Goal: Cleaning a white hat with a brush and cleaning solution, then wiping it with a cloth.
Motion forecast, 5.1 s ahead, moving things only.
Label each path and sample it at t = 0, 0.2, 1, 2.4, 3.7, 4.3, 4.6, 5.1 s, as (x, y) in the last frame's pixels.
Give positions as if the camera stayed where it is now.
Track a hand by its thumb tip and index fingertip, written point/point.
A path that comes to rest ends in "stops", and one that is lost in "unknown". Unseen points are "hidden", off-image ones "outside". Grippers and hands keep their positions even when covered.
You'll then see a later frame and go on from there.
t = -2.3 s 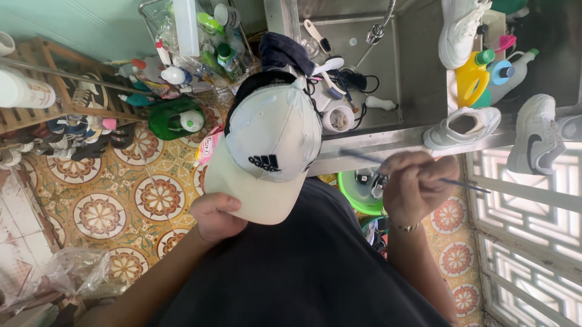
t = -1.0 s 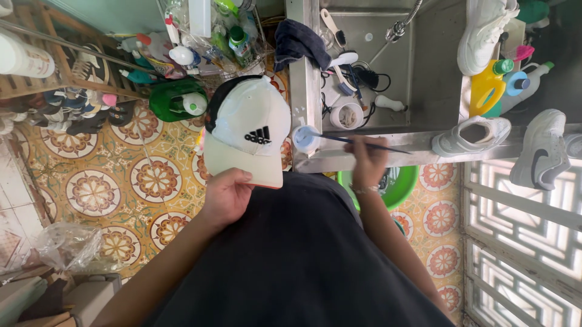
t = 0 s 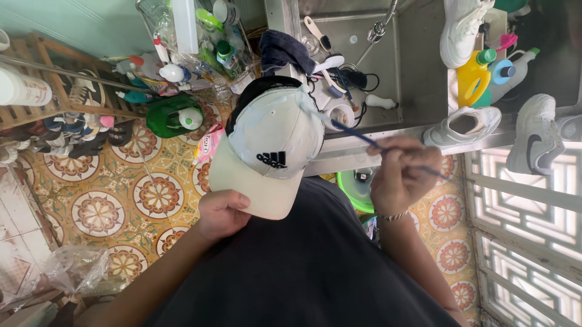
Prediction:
white and black baseball cap: (266, 148) (262, 148) (265, 145) (246, 129) (265, 131) (260, 132) (241, 128) (233, 133)
thin blue paintbrush: (382, 149) (378, 185) (380, 184) (375, 148) (357, 182) (368, 174) (370, 145) (323, 142)
left hand: (241, 199)/(258, 167) (238, 200)/(256, 165) (233, 188)/(256, 157) (261, 184)/(252, 153) (278, 189)/(275, 157) (266, 191)/(267, 159) (248, 176)/(241, 147) (235, 178)/(227, 145)
right hand: (394, 153)/(410, 158) (386, 178)/(406, 184) (379, 180)/(396, 186) (387, 148)/(394, 150) (363, 183)/(377, 191) (378, 174)/(391, 181) (364, 140)/(372, 143) (315, 139)/(319, 139)

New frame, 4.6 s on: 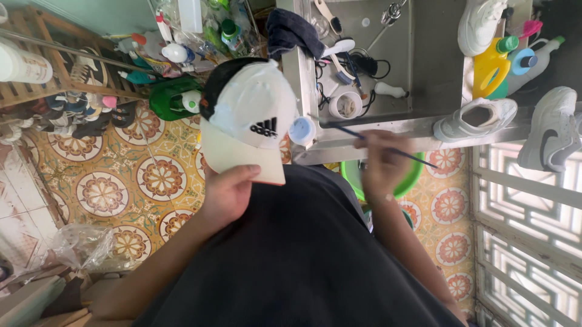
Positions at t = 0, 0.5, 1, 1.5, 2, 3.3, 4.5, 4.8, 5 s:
white and black baseball cap: (247, 121) (240, 126) (259, 128) (262, 133) (268, 134) (273, 102) (241, 107) (242, 108) (246, 108)
thin blue paintbrush: (377, 144) (329, 138) (382, 140) (386, 163) (384, 156) (396, 165) (343, 145) (372, 142) (373, 135)
left hand: (253, 170)/(247, 140) (240, 172)/(233, 139) (241, 185)/(242, 145) (237, 194)/(244, 156) (238, 191)/(251, 162) (260, 167)/(265, 141) (236, 161)/(243, 141) (236, 167)/(244, 143) (236, 172)/(244, 145)
right hand: (371, 139)/(380, 142) (320, 135)/(325, 136) (403, 137)/(412, 138) (391, 154)/(406, 160) (398, 162)/(411, 171) (404, 163)/(418, 168) (339, 140)/(346, 142) (395, 138)/(402, 139) (390, 131)/(398, 131)

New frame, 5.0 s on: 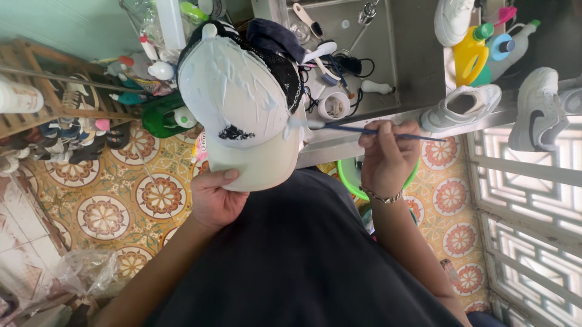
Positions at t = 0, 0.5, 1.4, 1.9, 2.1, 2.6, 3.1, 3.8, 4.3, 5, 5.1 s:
white and black baseball cap: (242, 106) (240, 107) (238, 106) (233, 95) (235, 95) (240, 96) (218, 88) (220, 96) stops
thin blue paintbrush: (371, 132) (373, 131) (367, 162) (383, 149) (370, 166) (375, 145) (359, 134) (355, 138) (359, 140) (366, 164) (370, 163)
left hand: (233, 171)/(241, 144) (231, 175)/(241, 147) (232, 174)/(244, 145) (234, 166)/(241, 139) (242, 163)/(247, 136) (251, 167)/(251, 138) (230, 150)/(235, 126) (246, 161)/(243, 134) (255, 166)/(250, 136) stops
right hand: (388, 127)/(396, 128) (390, 133)/(400, 130) (387, 152)/(398, 151) (402, 151)/(414, 151) (383, 161)/(396, 162) (382, 144)/(393, 148) (357, 129)/(365, 131) (354, 133)/(362, 135) (375, 139)/(380, 142) (379, 166)/(389, 168) (382, 166)/(393, 168)

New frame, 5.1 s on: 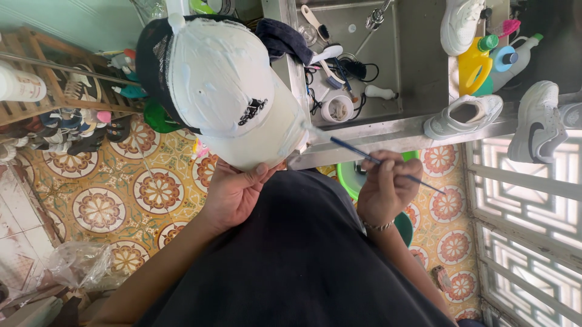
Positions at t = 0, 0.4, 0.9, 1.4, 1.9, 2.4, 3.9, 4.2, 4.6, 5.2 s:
white and black baseball cap: (221, 91) (230, 91) (244, 94) (252, 90) (244, 95) (237, 98) (319, 101) (324, 99) (326, 96) (270, 88)
thin blue paintbrush: (376, 161) (370, 176) (386, 159) (368, 173) (386, 148) (327, 148) (364, 177) (367, 167) (367, 170) (402, 152)
left hand: (262, 167)/(259, 136) (268, 168)/(265, 135) (274, 171)/(272, 138) (278, 170)/(276, 140) (269, 167)/(265, 137) (251, 157)/(240, 125) (278, 155)/(298, 144) (280, 155)/(299, 149) (277, 150)/(298, 142) (225, 134)/(245, 120)
right hand: (388, 164)/(399, 166) (385, 171)/(398, 175) (394, 160)/(405, 164) (381, 170)/(396, 173) (387, 145)/(396, 150) (319, 145)/(322, 145) (377, 171)/(392, 177) (380, 163)/(398, 171) (382, 166)/(399, 173) (412, 150)/(422, 157)

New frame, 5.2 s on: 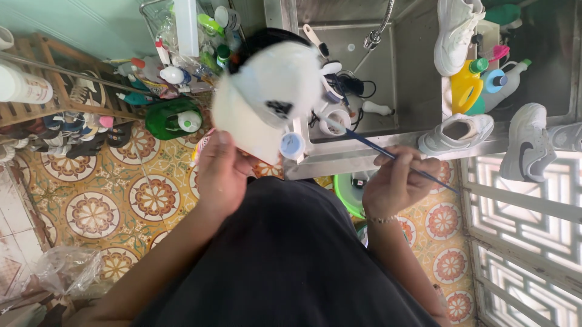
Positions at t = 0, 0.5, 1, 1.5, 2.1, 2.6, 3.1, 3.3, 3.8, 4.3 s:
white and black baseball cap: (267, 94) (235, 96) (256, 96) (311, 106) (308, 101) (301, 95) (297, 93) (292, 94) (269, 112) (279, 130)
thin blue paintbrush: (391, 156) (313, 154) (361, 148) (345, 150) (362, 167) (349, 180) (364, 161) (362, 169) (388, 149) (363, 157)
left hand: (223, 136)/(242, 123) (193, 138)/(214, 126) (217, 137)/(236, 129) (256, 145)/(280, 138) (248, 146)/(274, 139) (240, 141)/(263, 136) (236, 135)/(257, 132) (233, 136)/(252, 126) (241, 150)/(249, 119) (271, 145)/(264, 112)
right hand: (400, 154)/(409, 161) (305, 152)/(309, 152) (369, 143)/(375, 147) (362, 159)/(375, 166) (372, 169)/(386, 174) (367, 176)/(382, 180) (372, 160)/(387, 166) (375, 166)/(388, 170) (390, 166)/(390, 158) (331, 127)/(342, 132)

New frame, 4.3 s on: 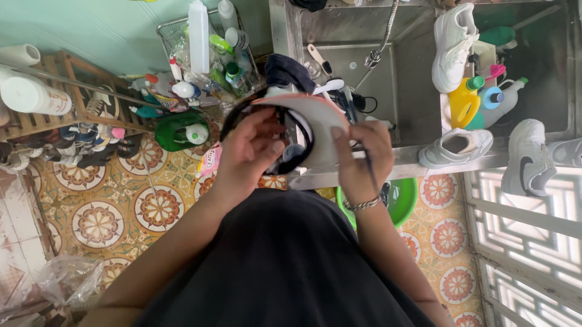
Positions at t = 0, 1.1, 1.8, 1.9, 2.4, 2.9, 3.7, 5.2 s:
white and black baseball cap: (285, 132) (324, 121) (238, 95) (230, 90) (237, 100) (272, 120) (290, 128) (281, 133)
thin blue paintbrush: (367, 162) (395, 148) (375, 149) (363, 149) (338, 147) (373, 152) (405, 142) (403, 151)
left hand: (277, 146)/(271, 114) (283, 126)/(292, 95) (223, 43)/(216, 77) (209, 46)/(207, 83) (200, 55)/(222, 72) (254, 71)/(278, 85) (283, 94)/(309, 111) (275, 110)/(299, 127)
right hand: (337, 131)/(347, 136) (389, 131)/(381, 127) (380, 143)/(370, 141) (363, 145)/(359, 144) (330, 143)/(331, 137) (369, 148)/(370, 143) (428, 152)/(433, 143) (433, 154)/(444, 132)

